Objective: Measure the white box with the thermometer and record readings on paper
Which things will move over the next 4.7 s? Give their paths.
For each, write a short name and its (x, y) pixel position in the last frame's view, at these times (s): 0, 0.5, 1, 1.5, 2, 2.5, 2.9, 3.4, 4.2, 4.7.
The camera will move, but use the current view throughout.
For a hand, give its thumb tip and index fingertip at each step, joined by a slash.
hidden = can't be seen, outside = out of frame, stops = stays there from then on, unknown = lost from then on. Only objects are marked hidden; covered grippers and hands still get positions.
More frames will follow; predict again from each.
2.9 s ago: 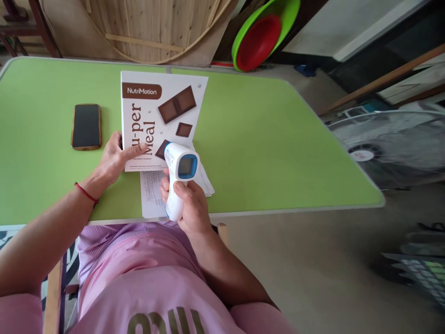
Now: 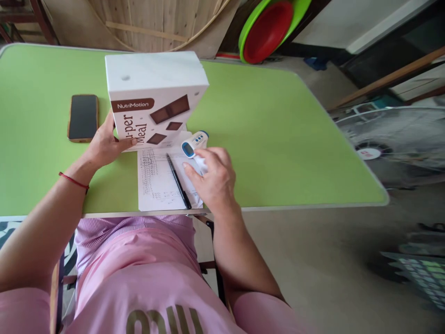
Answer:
black pen: (179, 182) (183, 179) (212, 175) (194, 181) (192, 181) (191, 182) (192, 180) (194, 181) stops
left hand: (142, 141)/(133, 121) (161, 216)/(152, 186) (154, 213)/(157, 190) (151, 210)/(157, 189) stops
right hand: (183, 164)/(188, 154) (180, 168)/(167, 159) (177, 167)/(168, 170) (160, 177)/(165, 181) (163, 175)/(166, 182) (162, 176)/(165, 182) (164, 175)/(166, 181) (165, 175)/(167, 182) stops

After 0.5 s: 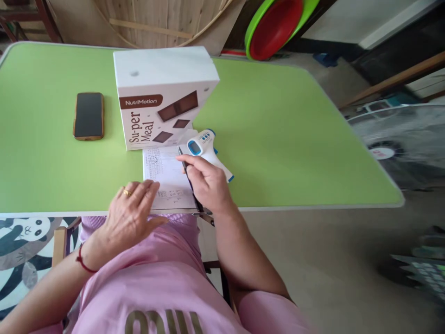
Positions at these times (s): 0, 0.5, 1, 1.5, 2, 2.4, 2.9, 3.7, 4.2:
black pen: (190, 178) (221, 173) (201, 180) (199, 180) (199, 180) (199, 179) (202, 180) stops
left hand: (168, 215)/(159, 184) (160, 212)/(163, 189) (156, 209)/(162, 188) stops
right hand: (187, 167)/(174, 158) (185, 166)/(176, 168) (167, 175)/(172, 180) (170, 174)/(172, 180) (169, 174)/(172, 181) (171, 174)/(172, 180) (172, 173)/(174, 180) stops

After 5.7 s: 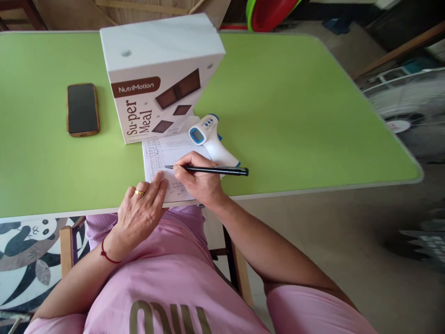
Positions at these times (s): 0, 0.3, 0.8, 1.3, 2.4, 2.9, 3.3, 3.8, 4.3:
white NutriMotion box: (160, 79) (160, 79) (160, 79) (155, 79) (160, 96) (161, 99) stops
white and blue infrared thermometer: (211, 140) (211, 140) (211, 140) (208, 138) (186, 175) (183, 172) (182, 171) stops
black pen: (207, 170) (218, 169) (192, 169) (186, 174) stops
left hand: (161, 202)/(164, 181) (160, 203)/(164, 182) (138, 166)/(111, 125) (148, 139)/(129, 106) (146, 129)/(143, 119) (146, 134)/(133, 120) (148, 134)/(135, 118) (147, 136)/(136, 118) (152, 140)/(137, 116)
right hand: (175, 165)/(178, 172) (182, 162)/(183, 169) (189, 155)/(174, 151) (201, 148)/(203, 133) (174, 179)/(167, 175) (173, 176)/(164, 171) (172, 175)/(164, 172) (170, 178)/(165, 175) (168, 180)/(165, 178)

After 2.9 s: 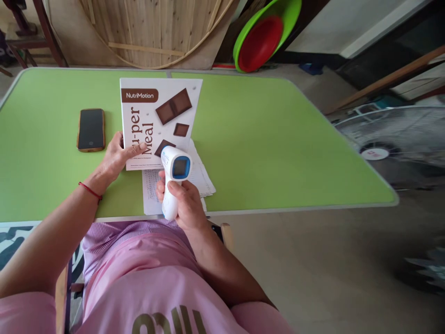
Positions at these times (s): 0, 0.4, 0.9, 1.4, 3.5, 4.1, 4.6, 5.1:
white NutriMotion box: (159, 121) (160, 120) (161, 121) (159, 122) (157, 109) stops
white and blue infrared thermometer: (173, 178) (172, 178) (173, 180) (172, 180) (213, 156) stops
black pen: (181, 185) (181, 185) (181, 185) (181, 185) (181, 185) (195, 188) (204, 193) (201, 191)
left hand: (146, 147)/(136, 136) (147, 148)/(137, 134) (147, 149)/(139, 134) (150, 153)/(139, 132) (134, 159)/(120, 131) (162, 220)/(166, 198) (156, 215)/(166, 197) (154, 211)/(163, 196)
right hand: (166, 182)/(159, 180) (166, 182)/(160, 180) (164, 185)/(160, 183) (162, 186)/(161, 186) (177, 171)/(183, 163) (186, 183)/(185, 168) (174, 183)/(171, 182) (171, 185)/(170, 188)

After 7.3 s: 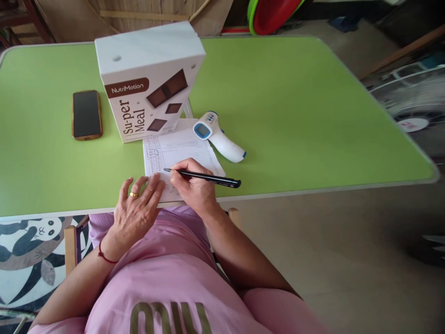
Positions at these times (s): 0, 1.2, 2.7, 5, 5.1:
white NutriMotion box: (147, 83) (147, 83) (147, 83) (131, 114) (129, 123)
white and blue infrared thermometer: (218, 136) (218, 136) (218, 136) (255, 155) (233, 185)
black pen: (203, 176) (203, 177) (203, 176) (188, 169) (188, 169)
left hand: (156, 202)/(163, 183) (155, 201)/(162, 183) (155, 201)/(162, 183) (130, 157)/(123, 140) (128, 159)/(122, 142)
right hand: (171, 171)/(172, 175) (174, 171)/(175, 175) (173, 171)/(173, 175) (217, 175)/(211, 156) (210, 201)/(196, 180)

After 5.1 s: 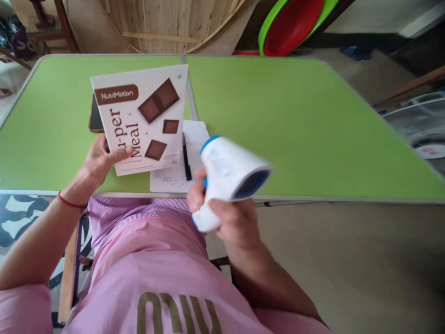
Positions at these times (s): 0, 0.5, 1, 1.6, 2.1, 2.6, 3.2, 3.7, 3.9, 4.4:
white NutriMotion box: (143, 119) (145, 121) (142, 119) (141, 117) (141, 113) (154, 99) (163, 101) stops
white and blue infrared thermometer: (226, 179) (169, 192) (165, 189) (163, 187) (169, 191) (209, 157) (203, 148) (211, 156) stops
black pen: (186, 159) (186, 159) (186, 159) (186, 159) (186, 159) (186, 159) (186, 159) (179, 169) (173, 171) (179, 178)
left hand: (138, 151)/(134, 138) (131, 157)/(124, 146) (132, 157)/(126, 146) (133, 158)/(126, 146) (131, 157)/(121, 139) (146, 131)/(134, 110) (143, 148)/(136, 125) (162, 203)/(164, 183) (162, 203)/(166, 183) (165, 200)/(165, 184)
right hand: (205, 191)/(195, 174) (154, 212)/(160, 207) (148, 208)/(156, 209) (144, 207)/(153, 211) (149, 215)/(153, 205) (203, 164)/(213, 152) (195, 155)/(198, 149) (186, 160)/(175, 156) (186, 164)/(182, 153) (172, 166)/(172, 165)

